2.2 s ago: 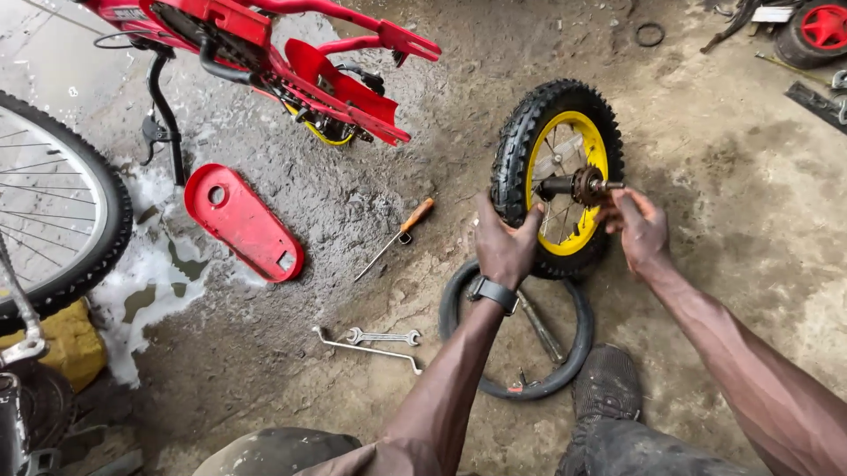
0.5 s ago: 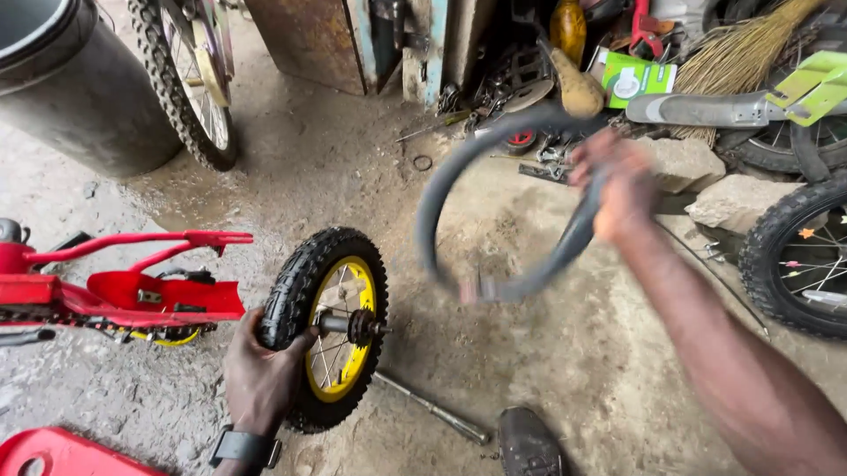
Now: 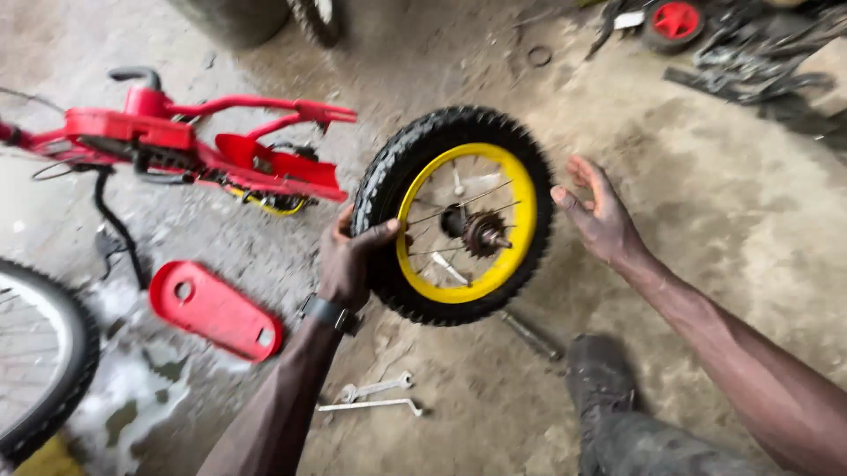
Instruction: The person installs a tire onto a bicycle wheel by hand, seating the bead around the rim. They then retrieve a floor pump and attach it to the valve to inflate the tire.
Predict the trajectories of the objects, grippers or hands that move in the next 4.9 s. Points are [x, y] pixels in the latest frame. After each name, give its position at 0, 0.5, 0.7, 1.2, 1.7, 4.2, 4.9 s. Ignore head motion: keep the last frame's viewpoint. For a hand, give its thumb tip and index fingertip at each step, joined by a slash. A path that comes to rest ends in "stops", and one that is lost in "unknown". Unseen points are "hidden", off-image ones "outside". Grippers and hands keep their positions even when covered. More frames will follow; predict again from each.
small bicycle wheel with yellow rim and black tire: [457, 218] [478, 255] [469, 267] [416, 296] [420, 303] [468, 293] [468, 293]
metal rod: [529, 335] [529, 335] [529, 335] [529, 335] [503, 331] [564, 331] [564, 331]
left hand: [384, 227]/[359, 206] [395, 227]/[384, 249] [401, 245]/[374, 259] [359, 286]/[338, 303] [358, 292]/[339, 298] unknown
right hand: [554, 189]/[572, 159] [521, 213]/[540, 216] [509, 235]/[531, 231] [470, 279]/[491, 244] [508, 335]/[523, 326] unknown

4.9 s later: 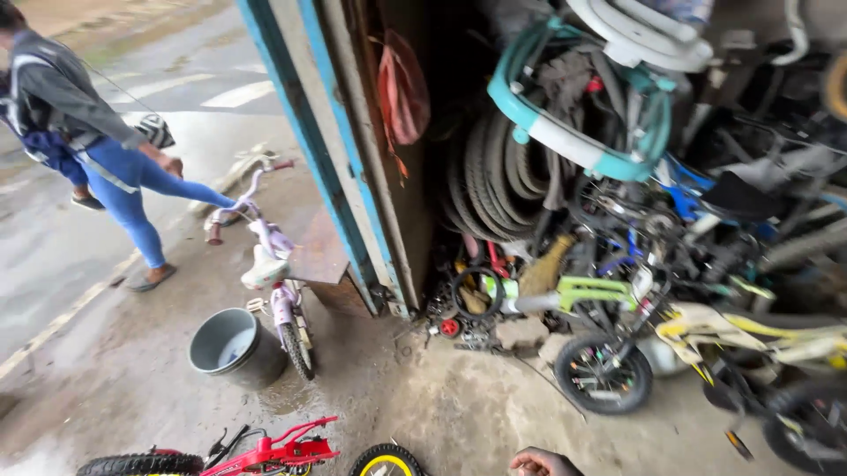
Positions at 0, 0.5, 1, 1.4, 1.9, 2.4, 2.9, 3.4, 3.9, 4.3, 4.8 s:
right hand: [521, 472]/[513, 463] [517, 372]/[507, 378] outside outside outside outside outside outside outside outside outside

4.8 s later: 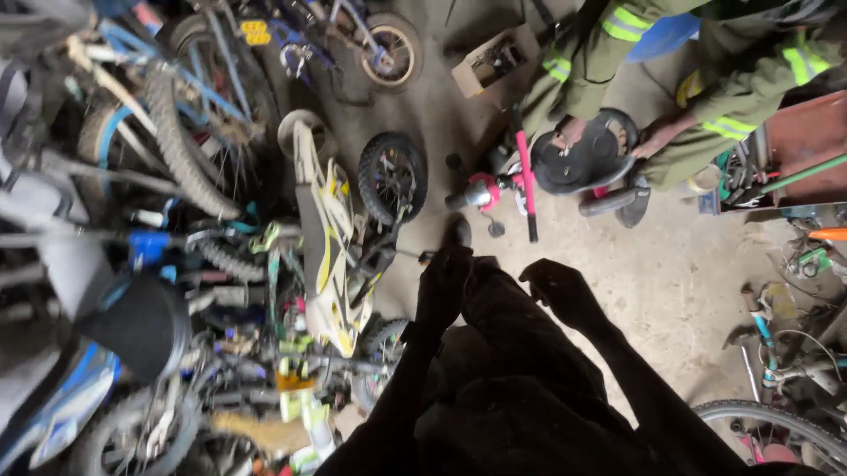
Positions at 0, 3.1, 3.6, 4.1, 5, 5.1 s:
black floor pump with hose: hidden outside outside outside [559, 330] [575, 405]
left hand: [470, 265]/[471, 262] outside outside outside [517, 330]/[517, 330] [532, 389]/[536, 396]
right hand: [533, 277]/[526, 286] outside outside outside [549, 346]/[559, 346] [554, 409]/[567, 415]

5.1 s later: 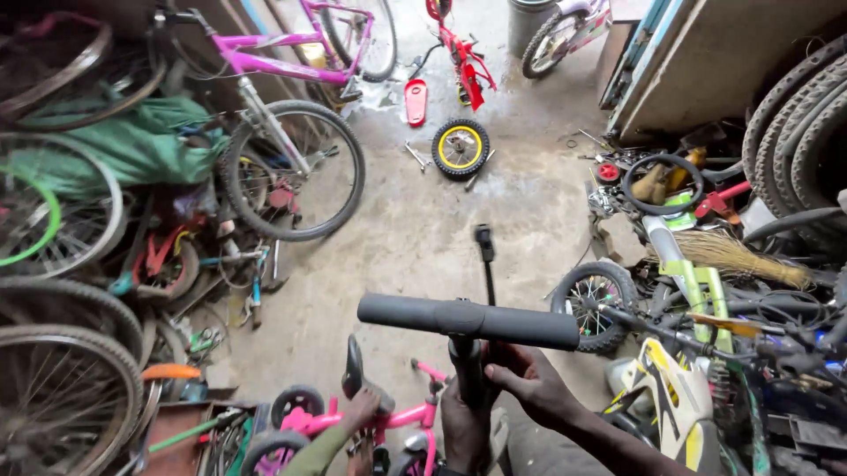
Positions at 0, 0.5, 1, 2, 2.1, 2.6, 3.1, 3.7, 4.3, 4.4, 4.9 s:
black floor pump with hose: [468, 360] [409, 225] [387, 101] [378, 124] [378, 128] [373, 150] [370, 152] [361, 160] [365, 167] stops
left hand: [498, 375]/[494, 363] [432, 228]/[422, 227] [397, 114]/[389, 112] [380, 128]/[376, 128] [380, 129]/[377, 128] [388, 139]/[388, 139] [387, 149]/[380, 147] [435, 182]/[434, 180] [449, 158]/[439, 162] stops
right hand: [489, 368]/[478, 358] [564, 150]/[554, 146] [548, 31]/[528, 52] [434, 125]/[444, 124] [439, 131]/[444, 133] [444, 151]/[445, 153] [444, 153]/[448, 152] [446, 153]/[446, 151] [452, 150]/[455, 147] stops

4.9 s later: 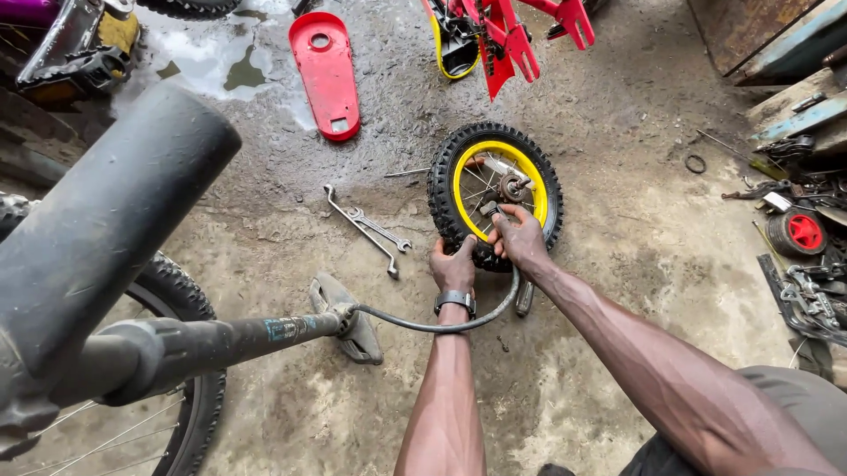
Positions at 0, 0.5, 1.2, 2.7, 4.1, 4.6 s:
black floor pump with hose: [225, 344] [236, 345] [229, 344] [216, 369] [280, 446] [297, 382]
left hand: [472, 235]/[439, 239] [470, 241]/[445, 243] [459, 250]/[443, 250] [455, 242]/[427, 237] [457, 262]/[427, 246] [397, 417]/[386, 409]
right hand: [495, 215]/[498, 208] [493, 218]/[492, 209] [487, 222]/[480, 214] [482, 223]/[477, 243] [469, 225]/[473, 235] [495, 224]/[489, 225]

